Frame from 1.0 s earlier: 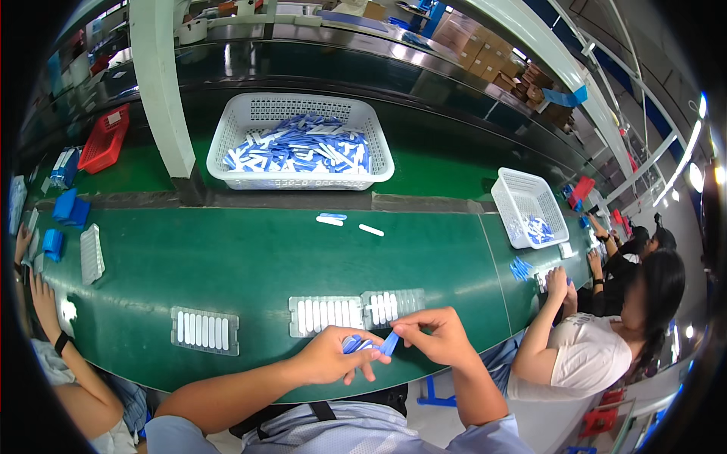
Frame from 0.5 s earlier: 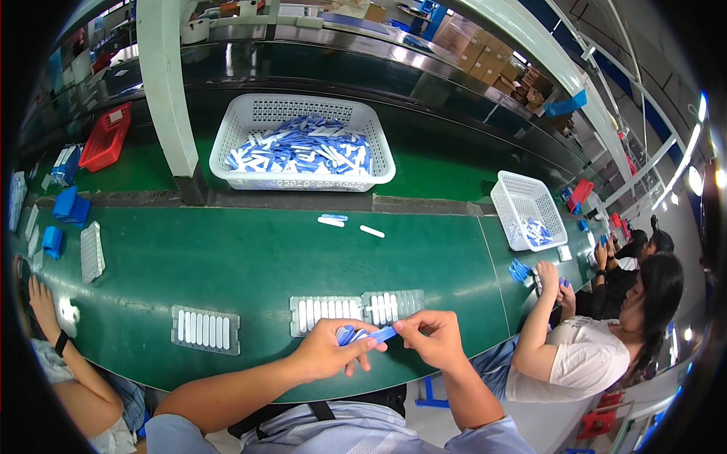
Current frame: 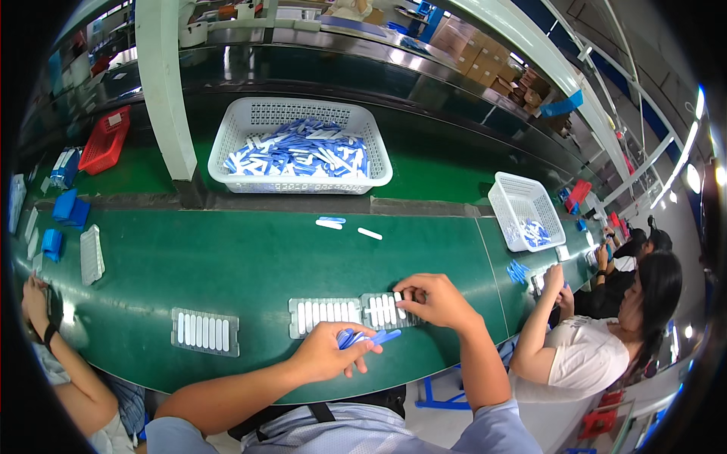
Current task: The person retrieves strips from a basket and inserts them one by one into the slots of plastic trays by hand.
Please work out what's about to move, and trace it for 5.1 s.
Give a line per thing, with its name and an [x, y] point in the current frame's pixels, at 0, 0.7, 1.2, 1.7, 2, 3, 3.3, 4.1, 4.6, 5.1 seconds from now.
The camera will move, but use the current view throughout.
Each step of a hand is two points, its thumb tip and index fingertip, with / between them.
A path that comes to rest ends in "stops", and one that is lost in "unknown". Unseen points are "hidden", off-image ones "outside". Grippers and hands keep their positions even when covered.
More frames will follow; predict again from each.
bunch of blue and white strips: [357, 338] [350, 338] [364, 365] [377, 345] [371, 335] [348, 328] [384, 333] [366, 331] [364, 339] [353, 341]
blue and white strip: [387, 336] [379, 335] [414, 294] [397, 304] stops
blue and white strip: hidden hidden hidden hidden hidden [427, 293] [434, 292] [416, 305] stops
left hand: [371, 344]/[376, 338] [371, 343]/[377, 338] [370, 372]/[387, 344] [376, 346]/[392, 319] [370, 341]/[395, 310] [367, 332]/[372, 328] [392, 335]/[395, 321] [390, 339]/[394, 322] [382, 349]/[388, 331] [376, 350]/[381, 347]
right hand: [404, 304]/[402, 292] [396, 332]/[394, 326] [427, 291]/[427, 294] [403, 311]/[396, 278] [402, 314]/[397, 272] [437, 286]/[437, 294] [438, 295]/[442, 300] [418, 330]/[420, 319] [401, 323]/[400, 319] [444, 292]/[445, 298]

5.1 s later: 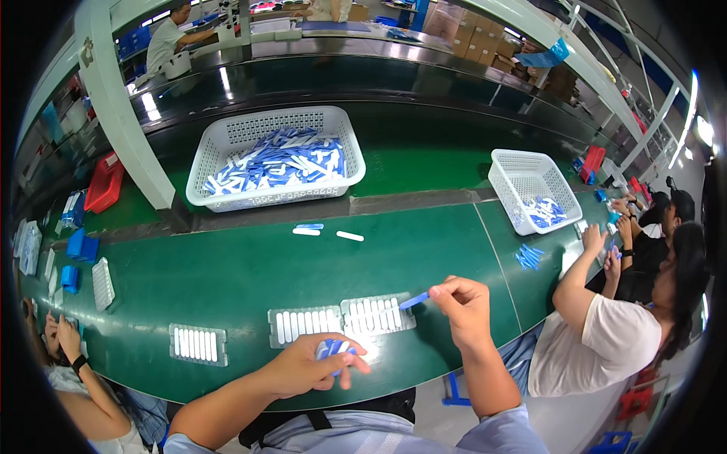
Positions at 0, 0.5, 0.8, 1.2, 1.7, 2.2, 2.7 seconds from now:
bunch of blue and white strips: [333, 350] [328, 354] [329, 343] [355, 349] [380, 347] [331, 394] [278, 368]
blue and white strip: [415, 301] [419, 301] [408, 311] [403, 321] [401, 312] stops
left hand: [355, 359]/[365, 355] [350, 363]/[348, 370] [354, 346]/[353, 345] [362, 350]/[364, 325] [384, 350]/[391, 322] [340, 391]/[346, 375] [294, 365]/[292, 336]
right hand: [430, 292]/[432, 299] [433, 302]/[434, 303] [419, 304]/[418, 303] [405, 315]/[394, 289] [401, 299]/[397, 283] [401, 336]/[393, 295] [398, 337]/[392, 299]

